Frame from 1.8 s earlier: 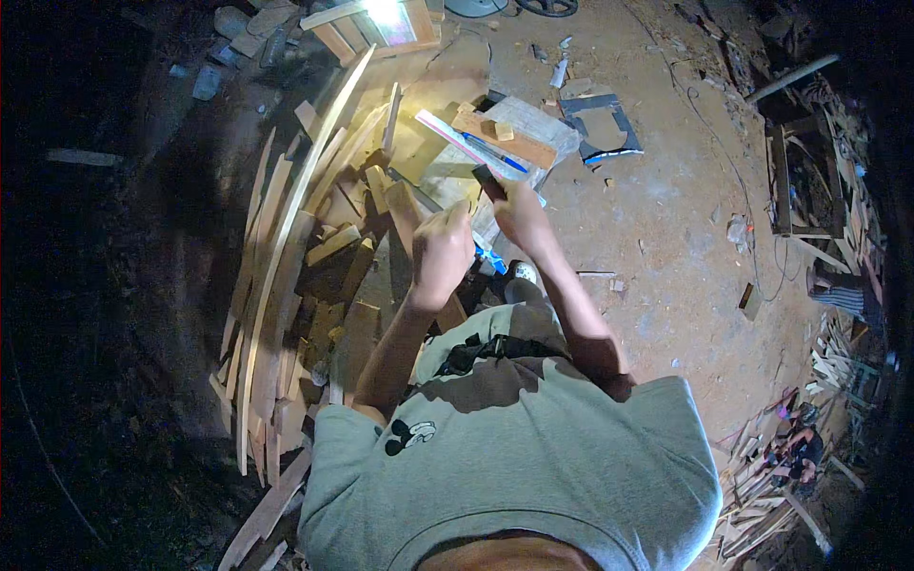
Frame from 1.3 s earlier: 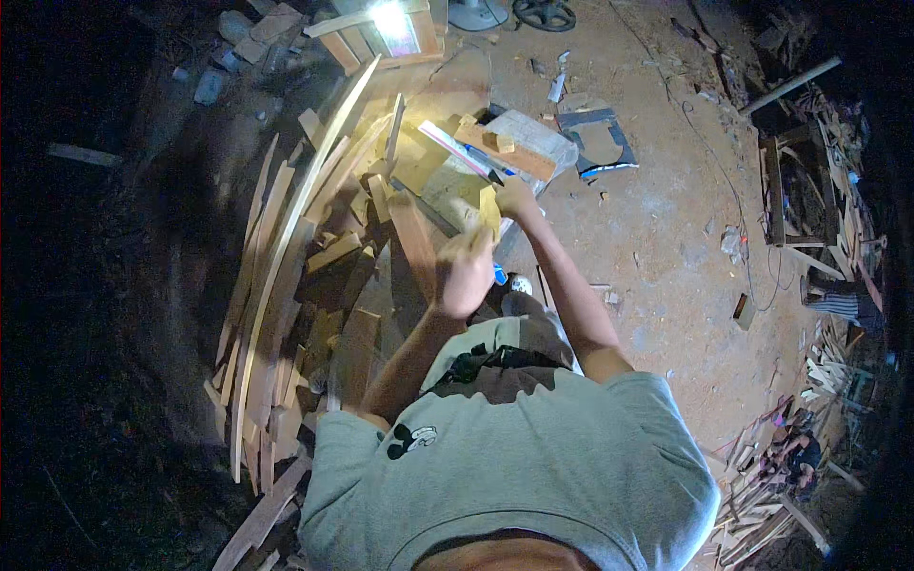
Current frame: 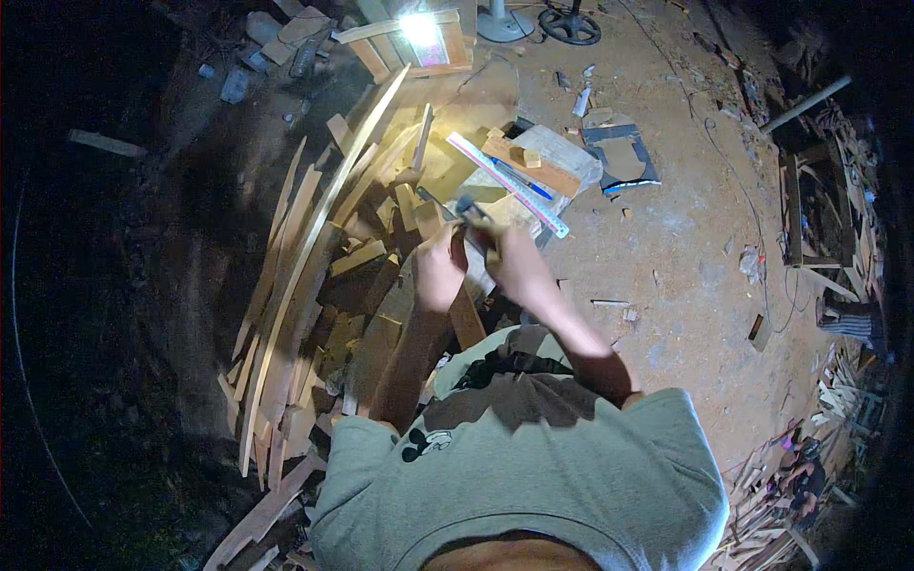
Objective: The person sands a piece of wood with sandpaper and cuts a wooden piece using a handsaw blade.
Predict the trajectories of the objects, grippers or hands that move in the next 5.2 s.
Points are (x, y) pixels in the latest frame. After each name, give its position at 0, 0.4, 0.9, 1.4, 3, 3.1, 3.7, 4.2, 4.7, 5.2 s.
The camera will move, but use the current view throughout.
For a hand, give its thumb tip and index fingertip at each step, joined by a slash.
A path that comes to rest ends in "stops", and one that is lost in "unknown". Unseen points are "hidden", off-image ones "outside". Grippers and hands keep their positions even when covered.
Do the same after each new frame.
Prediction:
pale wooden slat with dark knot: (478, 218) (470, 223) (472, 215) (495, 220) (475, 210) (486, 229) (517, 235) (535, 234) (535, 222) (557, 241)
dark sandpaper sheet: (471, 211) (454, 210) (515, 206) (514, 192) (480, 231) (423, 286) hidden hidden hidden hidden
left hand: (465, 233)/(466, 226) (463, 234)/(461, 228) (459, 225)/(459, 220) (481, 229)/(483, 222) (376, 237)/(383, 216) (395, 250)/(400, 231) (466, 291)/(413, 205) (442, 277)/(366, 191) (372, 240)/(398, 255) (435, 244)/(444, 230)
right hand: (485, 242)/(472, 223) (476, 242)/(463, 219) (515, 213)/(511, 199) (510, 208)/(508, 203) (487, 233)/(481, 226) (443, 303)/(424, 287) (534, 232)/(524, 191) (547, 234)/(543, 193) (545, 227)/(540, 187) (473, 280)/(467, 228)

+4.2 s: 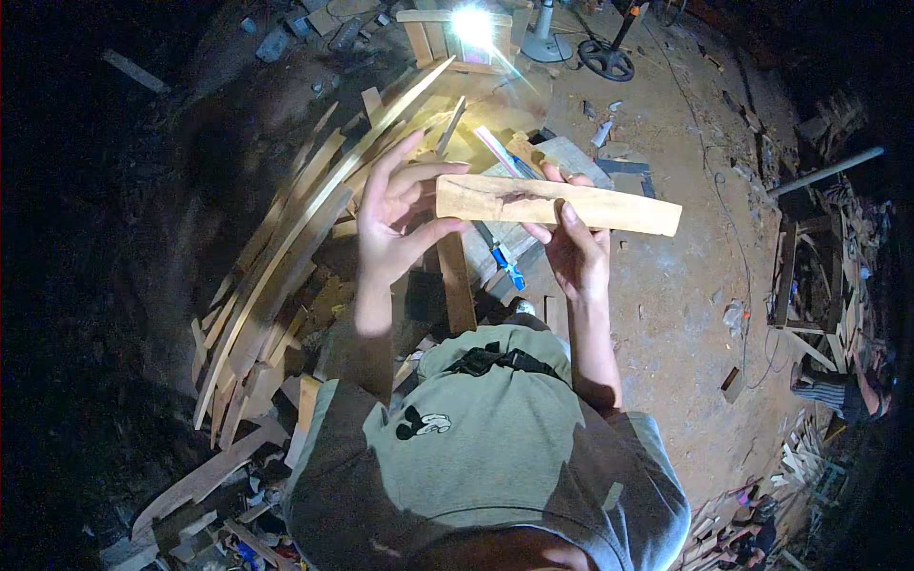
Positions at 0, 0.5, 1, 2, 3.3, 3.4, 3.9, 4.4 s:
pale wooden slat with dark knot: (557, 203) (556, 197) (572, 219) (500, 206) (441, 208) (430, 224) (344, 266) (330, 278)
left hand: (465, 225)/(415, 129) (404, 178)/(423, 201) (460, 198)/(469, 191) (364, 212)/(380, 212) (375, 240)/(366, 228) (402, 249)/(376, 221) (345, 310)/(321, 303) (337, 321)/(315, 315)
right hand: (566, 208)/(567, 173) (565, 202)/(565, 169) (491, 237)/(494, 189) (578, 231)/(593, 181) (534, 197)/(521, 206) (513, 203)/(501, 214) (466, 258)/(465, 260) (433, 314)/(414, 309)

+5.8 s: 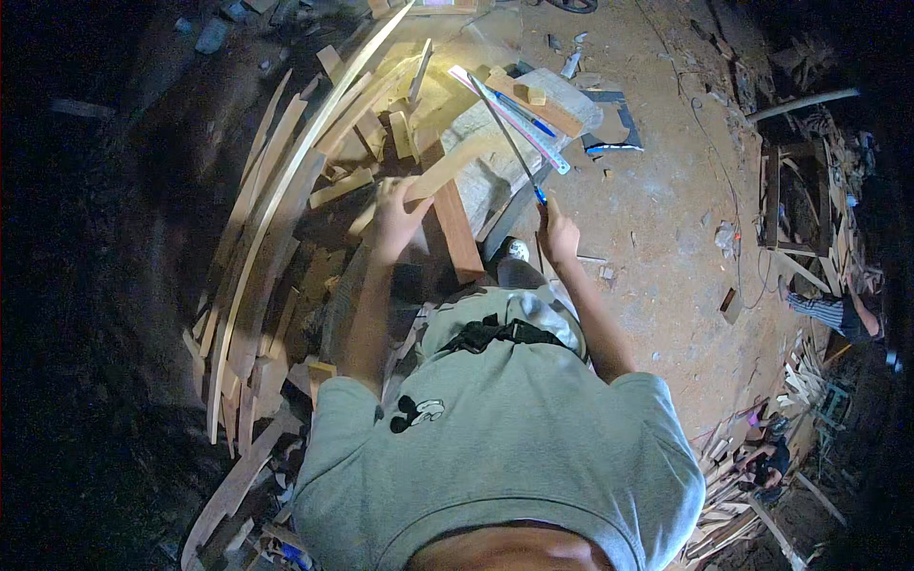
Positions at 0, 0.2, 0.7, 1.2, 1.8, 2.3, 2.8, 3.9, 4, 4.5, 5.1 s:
pale wooden slat with dark knot: (433, 180) (440, 181) (443, 183) (443, 186) (445, 185) (445, 187) (446, 178) (312, 360) (336, 430) (323, 228) (439, 159)
handsaw blade with blue handle: (516, 150) (520, 166) (535, 159) (508, 177) (505, 179) (505, 178) (526, 164) (493, 169) (485, 170) (520, 148) (599, 172)
short yellowish wooden block: (320, 375) (320, 375) (320, 375) (320, 375) (320, 375) (320, 375) (320, 375) (320, 375) (323, 383) (352, 210) (469, 129)
left hand: (429, 199)/(417, 178) (443, 195)/(432, 173) (481, 179)/(468, 161) (483, 175)/(469, 158) (484, 174)/(469, 166) (484, 175)/(469, 166) (486, 170)/(476, 160) (338, 356)/(314, 359) (334, 387)/(310, 379) (361, 241)/(336, 227) (478, 126)/(464, 134)
right hand: (540, 212)/(544, 206) (540, 220)/(544, 215) (541, 219)/(544, 217) (530, 237)/(533, 223) (530, 239)/(533, 230) (531, 237)/(533, 227) (551, 223)/(550, 228) (509, 203)/(510, 209) (504, 207)/(506, 212) (525, 191)/(524, 198) (580, 211)/(575, 214)

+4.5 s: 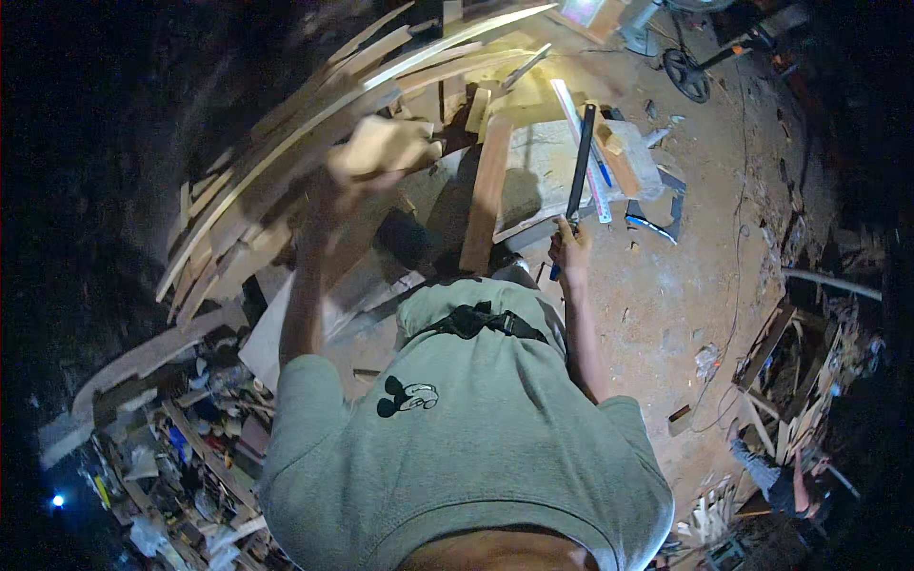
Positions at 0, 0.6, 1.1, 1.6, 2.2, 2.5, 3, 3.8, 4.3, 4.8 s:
pale wooden slat with dark knot: (368, 151) (503, 149) (357, 146) (397, 147) (539, 128) (539, 127) (500, 164) stops
handsaw blade with blue handle: (578, 178) (633, 238) (596, 197) (609, 208) (629, 210) (638, 244) (617, 219) (582, 202) (562, 202) (564, 207)
short yellowish wooden block: (406, 148) (541, 138) hidden hidden (574, 178) stops
left hand: (396, 181)/(379, 157) (553, 139)/(537, 140) (371, 161)/(353, 148) (428, 159)/(420, 145) (571, 134)/(551, 133) (569, 143)/(538, 144) (539, 174)/(531, 154) (541, 179)/(534, 157) (551, 177)/(546, 157) (549, 177)/(539, 158)
right hand: (561, 218)/(557, 224) (599, 262)/(593, 263) (571, 234)/(565, 238) (581, 245)/(575, 249) (597, 242)/(590, 249) (612, 273)/(598, 272) (595, 254)/(580, 254) (577, 255)/(574, 255) (553, 256)/(561, 254) (558, 264)/(564, 261)

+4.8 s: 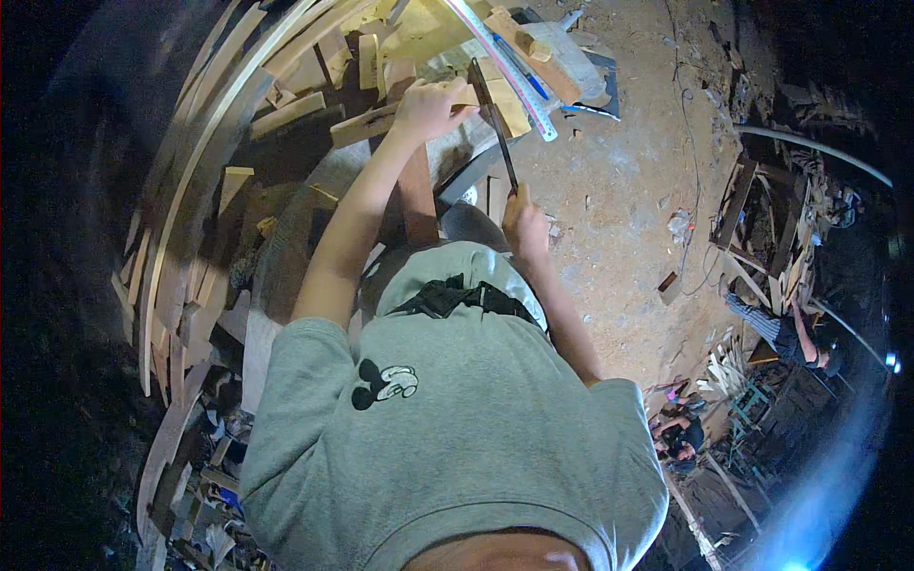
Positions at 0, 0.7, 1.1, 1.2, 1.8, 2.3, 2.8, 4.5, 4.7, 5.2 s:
handsaw blade with blue handle: (501, 136) (500, 135) (498, 128) (498, 128) (497, 127) (496, 118) (528, 124) (543, 121) (574, 124) (499, 112)
right hand: (512, 199)/(518, 193) (511, 199)/(516, 195) (510, 190)/(513, 188) (507, 190)/(513, 186) (504, 192)/(513, 180) (502, 184)/(508, 179) (528, 189)/(525, 193) (540, 174)/(531, 186) (564, 177)/(555, 187) (520, 171)/(519, 171)

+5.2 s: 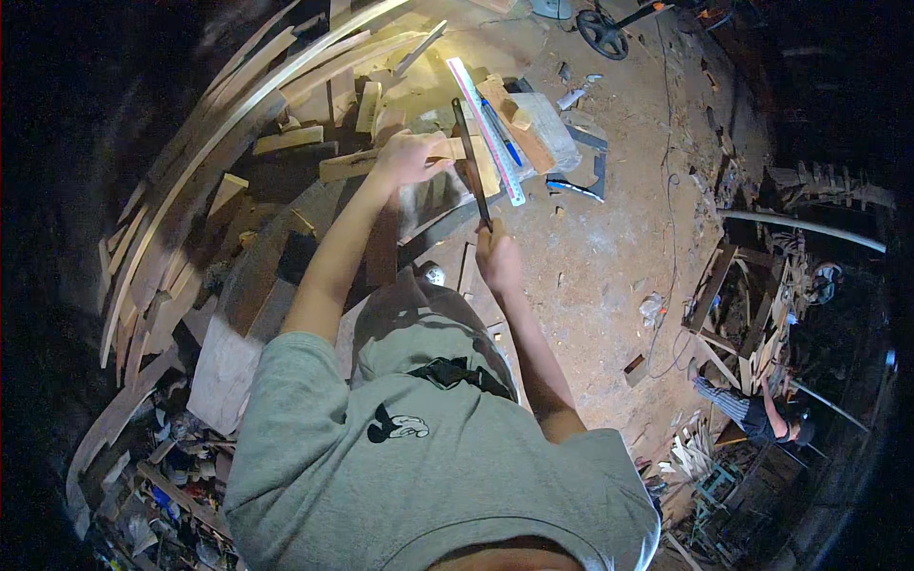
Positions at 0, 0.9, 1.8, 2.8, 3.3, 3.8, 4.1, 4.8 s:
right hand: (483, 229)/(484, 229) (475, 224)/(480, 227) (466, 225)/(473, 220) (468, 231)/(473, 230) (469, 215)/(471, 220) stops

